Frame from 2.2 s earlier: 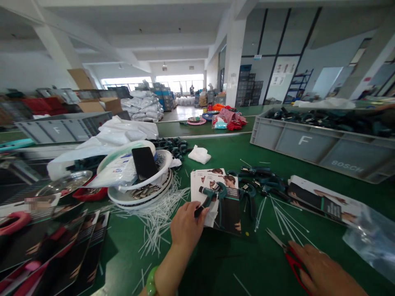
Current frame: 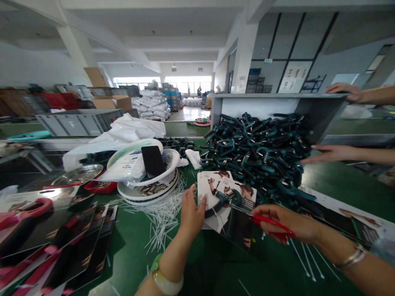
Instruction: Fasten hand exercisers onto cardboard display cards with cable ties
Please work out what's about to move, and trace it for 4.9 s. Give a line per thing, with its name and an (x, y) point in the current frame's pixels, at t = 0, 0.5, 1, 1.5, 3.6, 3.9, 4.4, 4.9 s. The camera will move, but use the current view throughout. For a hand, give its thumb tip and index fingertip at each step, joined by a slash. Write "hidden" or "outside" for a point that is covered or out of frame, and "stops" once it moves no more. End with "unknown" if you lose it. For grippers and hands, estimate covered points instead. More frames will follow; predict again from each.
red-handled scissors: (265, 222) (244, 219) (241, 214) (240, 213) hidden hidden (312, 239) (312, 239)
teal hand exerciser with display card: (230, 210) (229, 211) (230, 210) (229, 210) (137, 244) stops
printed cardboard display card: hidden hidden hidden hidden (217, 196) (212, 199) (217, 205) (217, 206)
left hand: (204, 199)/(202, 193) (219, 222)/(219, 228) (224, 220)/(219, 228) (220, 226)/(219, 234) (205, 200)/(199, 196) (201, 201)/(196, 198) (206, 210)/(201, 198) (207, 213)/(201, 202)
right hand: (256, 224)/(251, 220) (238, 228)/(238, 223) (236, 224)/(234, 216) (237, 225)/(234, 217) unknown

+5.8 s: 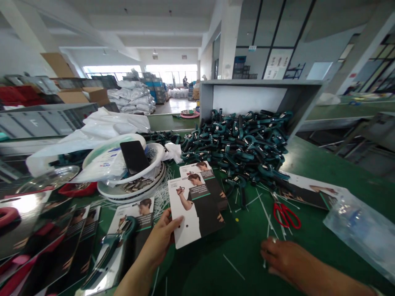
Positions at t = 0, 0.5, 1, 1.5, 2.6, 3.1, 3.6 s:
printed cardboard display card: (195, 209) (196, 211) (202, 217) (204, 204) (210, 205) (215, 206) (212, 212)
white cable tie: (267, 238) (266, 240) (263, 242) (218, 206) (220, 212) (221, 226) (207, 241)
left hand: (186, 216)/(181, 204) (186, 213)/(183, 205) (196, 214)/(194, 203) (193, 201)/(190, 191) (206, 203)/(202, 192) (205, 209)/(206, 205) (198, 210)/(201, 203)

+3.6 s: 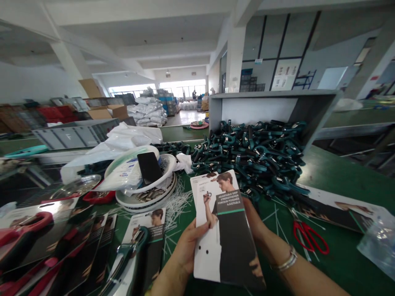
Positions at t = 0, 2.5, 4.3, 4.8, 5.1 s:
printed cardboard display card: (225, 228) (227, 206) (214, 198) stops
white cable tie: (220, 260) (214, 214) hidden hidden hidden
white cable tie: hidden hidden (250, 210) (246, 221) (242, 233)
left hand: (210, 224)/(213, 217) (214, 209)/(213, 207) (203, 212)/(193, 200) (247, 257)/(245, 226) (228, 229)/(234, 233)
right hand: (222, 202)/(217, 208) (223, 201)/(218, 200) (254, 224)/(249, 226) unknown

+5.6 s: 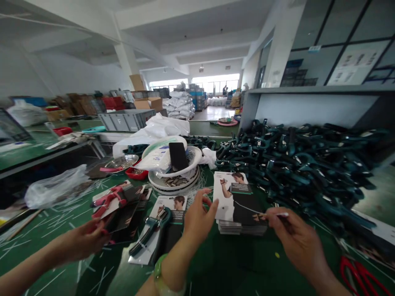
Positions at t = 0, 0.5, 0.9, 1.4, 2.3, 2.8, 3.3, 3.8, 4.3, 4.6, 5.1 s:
printed cardboard display card: (238, 198) (237, 198) (238, 200) (240, 201) (249, 197) (258, 198) (266, 202) (255, 201) (251, 207) (248, 206) (237, 200)
white cable tie: (254, 210) (245, 211) (244, 210) (246, 206) (252, 184) (262, 183) (267, 192) (260, 194) (258, 188) hidden hidden
left hand: (218, 201)/(211, 193) (224, 204)/(218, 202) (230, 205)/(222, 203) (231, 206)/(223, 203) (238, 195)/(234, 199) (248, 187)/(246, 192) (268, 193)/(260, 202) (255, 194)/(250, 195) (226, 194)/(228, 198) (226, 205)/(223, 203) (222, 210)/(212, 214)
right hand: (269, 217)/(266, 216) (257, 205)/(252, 208) (257, 202)/(251, 207) (256, 199)/(251, 204) (255, 212)/(251, 208) (266, 211)/(264, 200) (277, 210)/(270, 203) (262, 221)/(258, 209) (249, 230)/(252, 213) (245, 228)/(245, 215) (261, 211)/(260, 203)

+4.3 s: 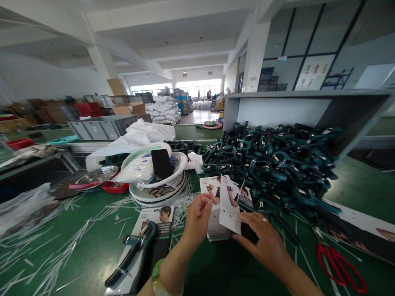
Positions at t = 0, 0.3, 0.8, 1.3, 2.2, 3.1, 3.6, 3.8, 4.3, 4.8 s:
printed cardboard display card: (236, 210) (233, 209) (224, 204) (226, 204) hidden (224, 208) stops
teal hand exerciser: hidden hidden hidden (297, 221) (222, 201) stops
white cable tie: hidden hidden hidden (200, 207) hidden (227, 193) (225, 193) stops
left hand: (211, 200)/(213, 204) (212, 211)/(209, 209) (208, 217)/(199, 223) (214, 218)/(205, 204) unknown
right hand: (235, 235)/(238, 216) (231, 233)/(231, 219) (245, 213)/(244, 204) (293, 220)/(289, 214) (230, 210)/(230, 202) (227, 196)/(226, 200) (224, 197)/(226, 204) (225, 197)/(227, 205) (224, 197)/(226, 204) (226, 194)/(222, 193)

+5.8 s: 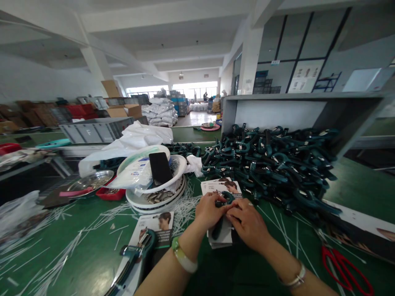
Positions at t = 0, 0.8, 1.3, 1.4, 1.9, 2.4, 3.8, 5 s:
printed cardboard display card: (226, 215) (226, 215) (226, 215) (226, 215) (226, 215) (226, 215) (226, 215) (222, 208)
teal hand exerciser: (226, 204) (223, 208) (221, 205) (221, 205) (221, 205) (221, 204) (221, 202) (218, 198)
white cable tie: hidden (230, 217) (215, 215) (216, 215) (215, 215) (215, 215) (218, 215) (209, 212)
left hand: (230, 205)/(225, 202) (200, 208)/(198, 205) (207, 217)/(213, 217) (207, 217)/(212, 217) (208, 217)/(213, 217) (208, 217)/(213, 217) (215, 218)/(219, 217) (208, 215)/(206, 210)
right hand: (230, 214)/(228, 218) (231, 228)/(229, 230) (219, 216)/(219, 218) (219, 217)/(218, 218) (219, 216)/(218, 219) (219, 216)/(219, 220) (222, 210)/(222, 215) (221, 217)/(218, 219)

